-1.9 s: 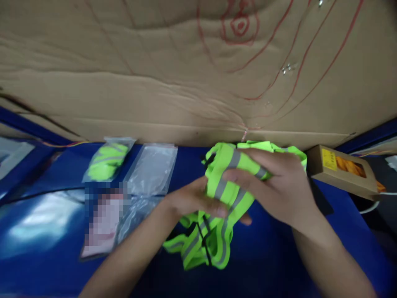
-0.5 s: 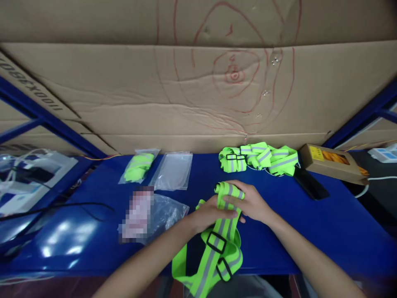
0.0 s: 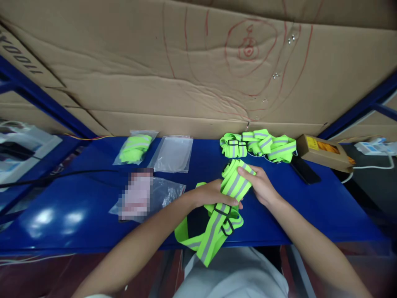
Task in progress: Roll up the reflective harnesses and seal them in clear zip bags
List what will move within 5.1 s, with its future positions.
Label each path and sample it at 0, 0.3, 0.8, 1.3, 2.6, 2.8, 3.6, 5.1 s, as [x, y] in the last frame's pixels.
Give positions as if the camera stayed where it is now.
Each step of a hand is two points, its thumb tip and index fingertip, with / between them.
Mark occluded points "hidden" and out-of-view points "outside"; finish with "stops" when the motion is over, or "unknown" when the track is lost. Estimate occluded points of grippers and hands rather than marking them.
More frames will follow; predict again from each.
neon green reflective harness: [225, 207] [229, 212] [231, 210] [239, 220] [245, 184] [248, 183] [250, 181] [244, 181]
left hand: [243, 207]/[243, 200] [248, 216]/[248, 205] [244, 219]/[244, 208] [245, 208]/[253, 208] [252, 218]/[251, 189] [252, 211]/[247, 209] [232, 174]/[224, 162] [225, 183]/[224, 188]
right hand: [238, 168]/[234, 172] [239, 168]/[237, 169] [237, 171]/[235, 174] [237, 200]/[225, 178] [239, 197]/[250, 163] [241, 190]/[253, 159] [248, 186]/[255, 165] [244, 187]/[249, 165]

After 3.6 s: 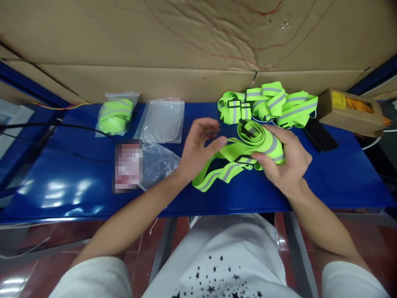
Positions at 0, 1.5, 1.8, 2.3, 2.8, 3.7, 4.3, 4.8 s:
neon green reflective harness: [251, 149] [244, 150] [246, 146] [239, 153] [240, 159] [234, 173] [236, 162] [234, 164]
left hand: [228, 141]/[218, 127] [222, 153]/[221, 159] [232, 160]/[231, 136] [228, 155]/[224, 154] [216, 128]/[227, 132] [242, 183]/[239, 176] [236, 176]/[242, 141] [253, 177]/[249, 171]
right hand: [249, 155]/[261, 127] [244, 157]/[252, 129] [248, 150]/[259, 122] [240, 155]/[245, 130] [240, 161]/[245, 133] [235, 174]/[237, 144] [234, 171]/[239, 140] [227, 159]/[234, 133]

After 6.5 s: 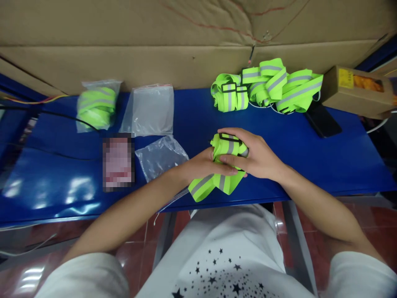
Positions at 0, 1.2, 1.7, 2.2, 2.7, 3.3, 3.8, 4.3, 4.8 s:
neon green reflective harness: [226, 159] [249, 138] [241, 138] [209, 148] [207, 152] [210, 154] [220, 157] [281, 159] [288, 164]
clear zip bag: [163, 162] [163, 162] [163, 162] [163, 162] [163, 162] [163, 162] [163, 162] [173, 176] [212, 166]
left hand: [242, 175]/[243, 166] [240, 153]/[217, 110] [217, 147]/[244, 130] [194, 116]/[219, 124] [207, 130]/[223, 133] [199, 125]/[212, 142] [200, 123]/[209, 134] [153, 185]/[192, 166] [229, 198]/[245, 149]
right hand: [221, 158]/[217, 133] [237, 152]/[254, 116] [227, 146]/[252, 119] [200, 161]/[214, 138] [196, 166]/[205, 140] [200, 165]/[222, 130] [215, 164]/[222, 146] [282, 161]/[288, 144] [290, 166]/[292, 152]

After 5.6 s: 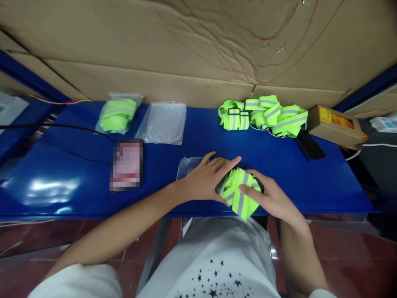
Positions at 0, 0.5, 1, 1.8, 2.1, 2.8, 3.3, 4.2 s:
neon green reflective harness: [241, 191] [245, 193] [248, 196] [247, 184] [246, 191] [234, 170] [236, 176] [234, 189]
clear zip bag: [200, 177] [201, 186] [203, 198] [215, 202] [216, 211] [218, 203] [225, 205] [220, 207]
left hand: [230, 203]/[241, 160] [231, 207]/[237, 167] [238, 204]/[238, 178] [245, 191]/[243, 177] [247, 201]/[244, 195] [237, 178]/[240, 170] [239, 192]/[245, 174] [243, 198]/[243, 186]
right hand: [240, 185]/[238, 178] [243, 187]/[243, 173] [244, 193]/[240, 180] [242, 180]/[247, 163] [241, 192]/[241, 172] [242, 188]/[250, 179] [246, 190]/[252, 191] [232, 204]/[234, 170]

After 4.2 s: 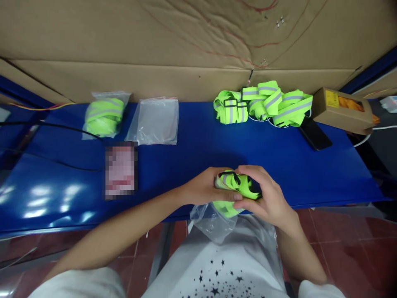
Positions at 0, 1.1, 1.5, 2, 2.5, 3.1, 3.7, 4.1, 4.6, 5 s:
neon green reflective harness: [235, 190] [222, 206] [209, 212] [211, 210] [234, 204] [230, 200] [227, 196] [226, 196] [227, 199] [226, 202]
clear zip bag: [220, 212] [217, 215] [208, 214] [209, 210] [233, 204] [229, 201] [226, 196] [224, 195] [226, 197] [226, 198]
left hand: [245, 200]/[244, 185] [244, 191]/[244, 182] [242, 189]/[241, 181] [240, 177]/[239, 175] [239, 179]/[242, 178] [232, 165]/[239, 164] [237, 177]/[239, 169] [236, 172]/[238, 168] [240, 178]/[240, 170] [241, 181]/[240, 173]
right hand: [234, 207]/[233, 171] [230, 203]/[220, 173] [225, 205]/[212, 173] [239, 204]/[227, 189] [256, 188]/[257, 175] [253, 178]/[253, 177] [256, 176]/[257, 171] [257, 175]/[258, 180] [256, 182]/[257, 185] [252, 184]/[255, 187]

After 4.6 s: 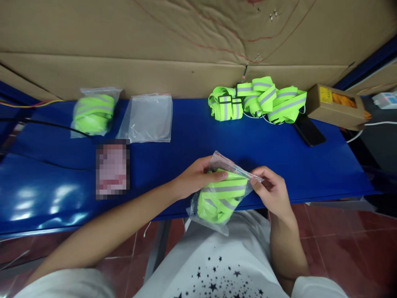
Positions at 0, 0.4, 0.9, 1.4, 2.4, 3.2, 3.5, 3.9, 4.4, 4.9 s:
neon green reflective harness: [221, 196] [220, 199] [221, 205] [220, 205] [223, 209] [226, 206] [225, 208] [226, 208] [223, 210] [223, 210]
clear zip bag: [220, 194] [220, 196] [219, 203] [219, 203] [222, 206] [224, 204] [224, 207] [225, 205] [222, 208] [222, 209]
left hand: [233, 175]/[234, 167] [235, 178]/[234, 170] [236, 183]/[239, 176] [235, 180]/[238, 174] [237, 190]/[242, 174] [239, 188]/[238, 173] [240, 194]/[241, 181] [236, 182]/[239, 170] [235, 175]/[235, 173] [233, 172]/[233, 172]
right hand: [250, 178]/[251, 181] [246, 180]/[250, 183] [244, 183]/[247, 187] [244, 182]/[247, 186] [243, 183]/[244, 187] [246, 180]/[249, 184] [244, 181]/[247, 185] [246, 179]/[249, 184] [242, 185]/[242, 185] [240, 184]/[241, 184]

